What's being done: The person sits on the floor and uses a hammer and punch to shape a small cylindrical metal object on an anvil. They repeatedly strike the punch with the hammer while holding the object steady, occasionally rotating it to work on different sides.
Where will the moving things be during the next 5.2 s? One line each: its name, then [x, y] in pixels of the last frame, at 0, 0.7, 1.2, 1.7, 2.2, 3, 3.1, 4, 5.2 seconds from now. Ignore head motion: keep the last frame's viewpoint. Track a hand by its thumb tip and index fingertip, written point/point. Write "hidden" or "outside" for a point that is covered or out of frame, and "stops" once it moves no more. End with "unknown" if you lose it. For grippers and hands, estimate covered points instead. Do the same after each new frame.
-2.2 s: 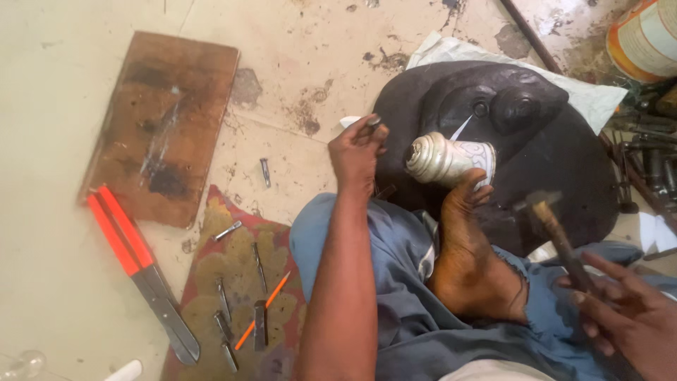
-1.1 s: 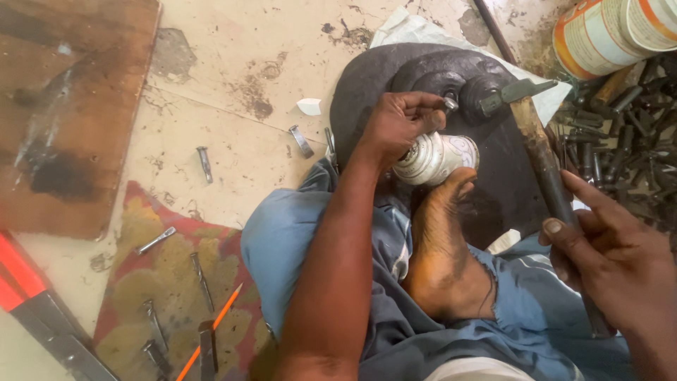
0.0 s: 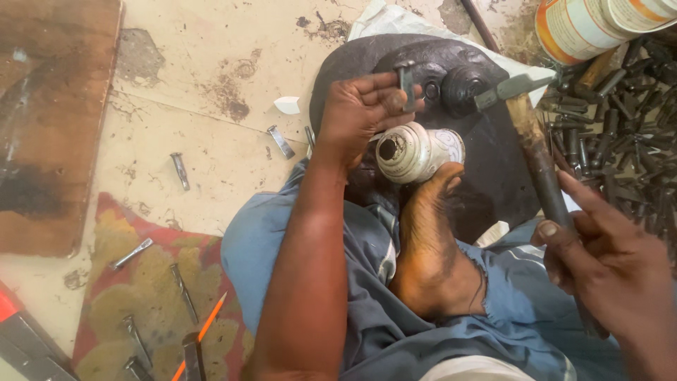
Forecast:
wooden-handled hammer: [545, 180] [534, 186] [516, 188] [532, 188] [597, 190] [556, 197] [556, 194] [628, 211] [540, 201]
short steel punch: [406, 85] [436, 111] [440, 119] [443, 121] [450, 126] [444, 103] [445, 105] [439, 120] [441, 134]
left hand: [401, 95]/[404, 79] [432, 118]/[436, 103] [432, 125]/[442, 109] [433, 126]/[445, 110] [439, 133]/[447, 115] [437, 114]/[441, 98] [434, 117]/[438, 102] [430, 126]/[440, 110] [428, 141]/[438, 124]
right hand: [546, 229]/[565, 176] [533, 237]/[551, 185] [516, 244]/[527, 197] [532, 231]/[545, 185] [571, 248]/[613, 208] [547, 248]/[571, 210] [548, 249]/[571, 209] [594, 227]/[599, 205] [525, 245]/[546, 209]

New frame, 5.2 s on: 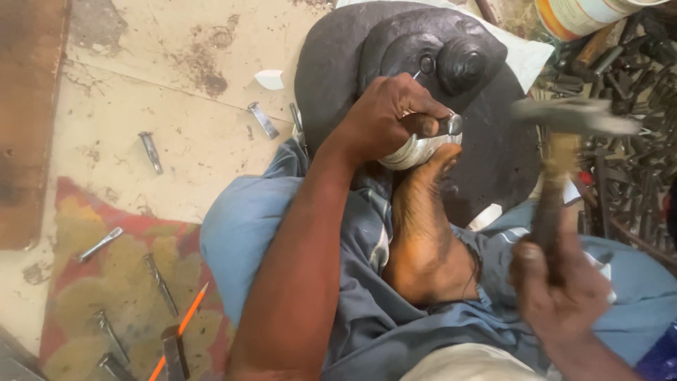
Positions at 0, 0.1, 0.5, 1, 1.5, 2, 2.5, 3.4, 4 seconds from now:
wooden-handled hammer: [550, 201] [507, 204] [526, 210] [441, 331] stops
cylindrical silver vessel: [420, 149] [420, 149] [420, 149] [420, 149] [399, 148] [450, 144] [634, 240] [506, 257] [399, 139]
short steel punch: [449, 126] [440, 133] [446, 93] [389, 73] [351, 65] [321, 94] [328, 100] [354, 122] [354, 122]
left hand: [432, 133]/[444, 115] [426, 131]/[445, 117] [433, 104]/[444, 94] [391, 72]/[395, 68] [356, 68]/[356, 67] [324, 101]/[313, 95] [285, 119]/[262, 84] [545, 301]/[563, 228] [424, 166]/[413, 121]
right hand: [530, 246]/[554, 209] [505, 248]/[526, 213] [525, 273]/[544, 235] [486, 307]/[484, 272] [405, 193]/[392, 84] [432, 178]/[450, 119] [575, 230]/[618, 201] [486, 329]/[502, 257] [453, 310]/[447, 259]

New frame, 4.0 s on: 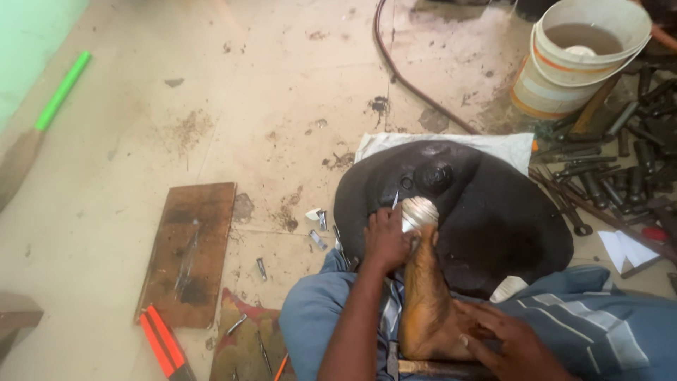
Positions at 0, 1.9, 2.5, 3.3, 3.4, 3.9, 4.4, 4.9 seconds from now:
wooden-handled hammer: [450, 368] hidden [518, 232] [494, 218] [490, 220] [493, 219] [500, 226] [486, 239]
short steel punch: [323, 221] [324, 203] [424, 179] [442, 181] [442, 178] [445, 180] [452, 181] [457, 183]
left hand: [416, 230]/[399, 205] [327, 208]/[315, 203] [422, 192]/[417, 177] [418, 193]/[421, 164] [418, 191]/[420, 162] [422, 192]/[424, 162] [427, 192]/[433, 164] [430, 193]/[438, 164]

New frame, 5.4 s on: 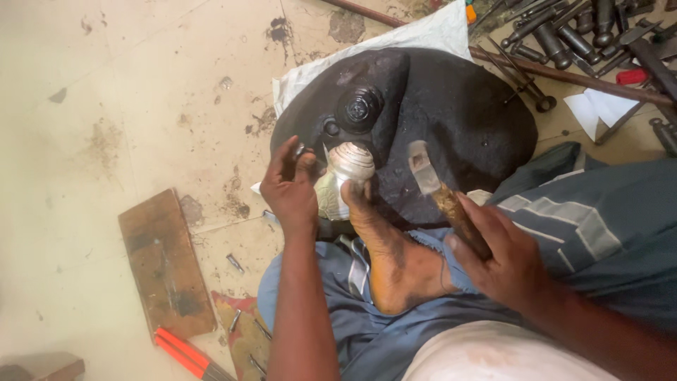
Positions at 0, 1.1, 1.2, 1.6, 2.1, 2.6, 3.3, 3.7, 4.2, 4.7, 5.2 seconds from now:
wooden-handled hammer: [460, 220] [424, 213] [428, 219] [424, 225] [425, 230] [433, 242] [445, 234] [446, 237] [443, 240] [452, 241] [448, 236]
cylindrical silver vessel: [344, 178] [344, 178] [344, 178] [344, 178] [344, 178] [344, 178] [353, 166] [337, 188] [343, 207] [344, 210] [331, 222]
short steel punch: [301, 152] [369, 158] [368, 160] [375, 155] [385, 158] hidden hidden hidden hidden hidden hidden
left hand: [316, 161]/[302, 142] [361, 161]/[367, 133] [365, 162]/[368, 133] [366, 166]/[371, 133] [376, 163]/[385, 132] [356, 161]/[370, 132] [372, 170]/[333, 145] [381, 169]/[349, 147] [361, 230]/[337, 183] [359, 242]/[328, 181] [262, 240]/[263, 233]
right hand: [450, 249]/[463, 201] [415, 226]/[427, 176] [415, 221]/[430, 172] [413, 224]/[431, 178] [411, 230]/[430, 181] [421, 226]/[439, 180] [427, 202]/[424, 180] [426, 205]/[423, 185] [426, 211]/[421, 190] [434, 212]/[425, 194] [434, 213]/[427, 195]

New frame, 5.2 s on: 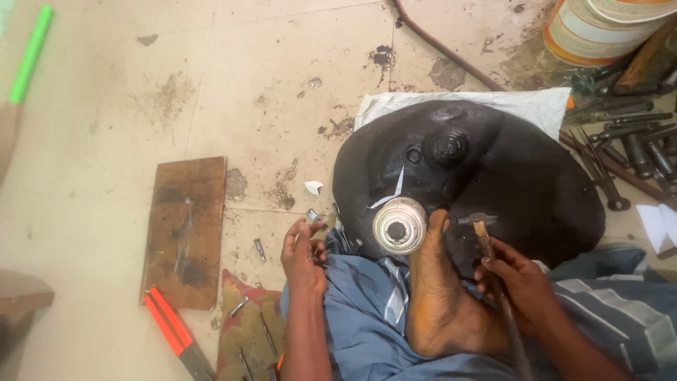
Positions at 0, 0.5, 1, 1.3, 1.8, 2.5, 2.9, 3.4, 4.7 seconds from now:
wooden-handled hammer: [497, 288] [496, 282] [494, 288] [496, 299] [491, 302] [509, 290] [509, 290] hidden [501, 305]
left hand: [306, 226]/[304, 220] [338, 240]/[331, 216] [341, 231]/[337, 217] [339, 232]/[334, 220] [335, 236]/[328, 224] [243, 261]/[237, 252] [258, 253]/[253, 240] [286, 364]/[280, 357] [338, 223]/[344, 215]
right hand: [487, 261]/[480, 241] [479, 259]/[475, 246] [477, 281]/[509, 237] [478, 302]/[497, 245] [472, 298]/[501, 242] [537, 272]/[541, 261] [515, 271]/[521, 251] [512, 265]/[510, 250] [484, 298]/[495, 252]

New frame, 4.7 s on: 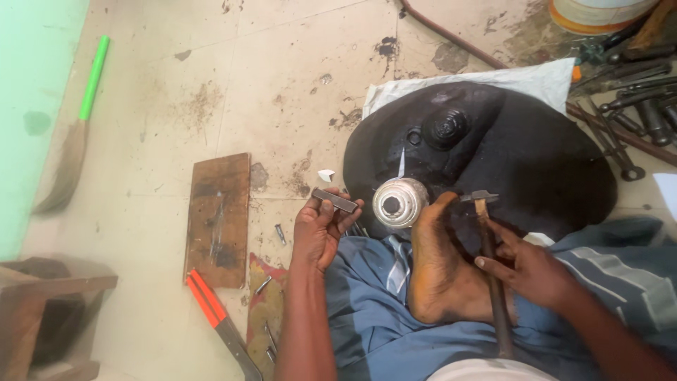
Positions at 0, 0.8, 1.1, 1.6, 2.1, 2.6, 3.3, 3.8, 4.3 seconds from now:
wooden-handled hammer: [493, 270] [504, 211] [539, 137] [651, 112] [496, 194] [672, 174] [664, 227] [529, 224] [509, 203]
thick dark steel punch: [334, 200] [380, 157] [384, 157] [399, 153] [402, 160] [416, 158] [428, 165] [428, 172] [399, 150]
left hand: [329, 198]/[336, 191] [388, 164]/[387, 152] [392, 166]/[393, 157] [405, 168]/[400, 157] [407, 168]/[408, 157] [412, 177]/[415, 164] [414, 180]/[422, 165] [422, 182]/[427, 165] [401, 164]/[400, 156]
right hand: [476, 264]/[489, 220] [517, 252]/[522, 215] [559, 216]/[568, 163] [566, 184]/[598, 129] [513, 247]/[514, 207] [543, 248]/[553, 205] [543, 283]/[554, 268] [532, 275]/[547, 241] [516, 239]/[527, 195]

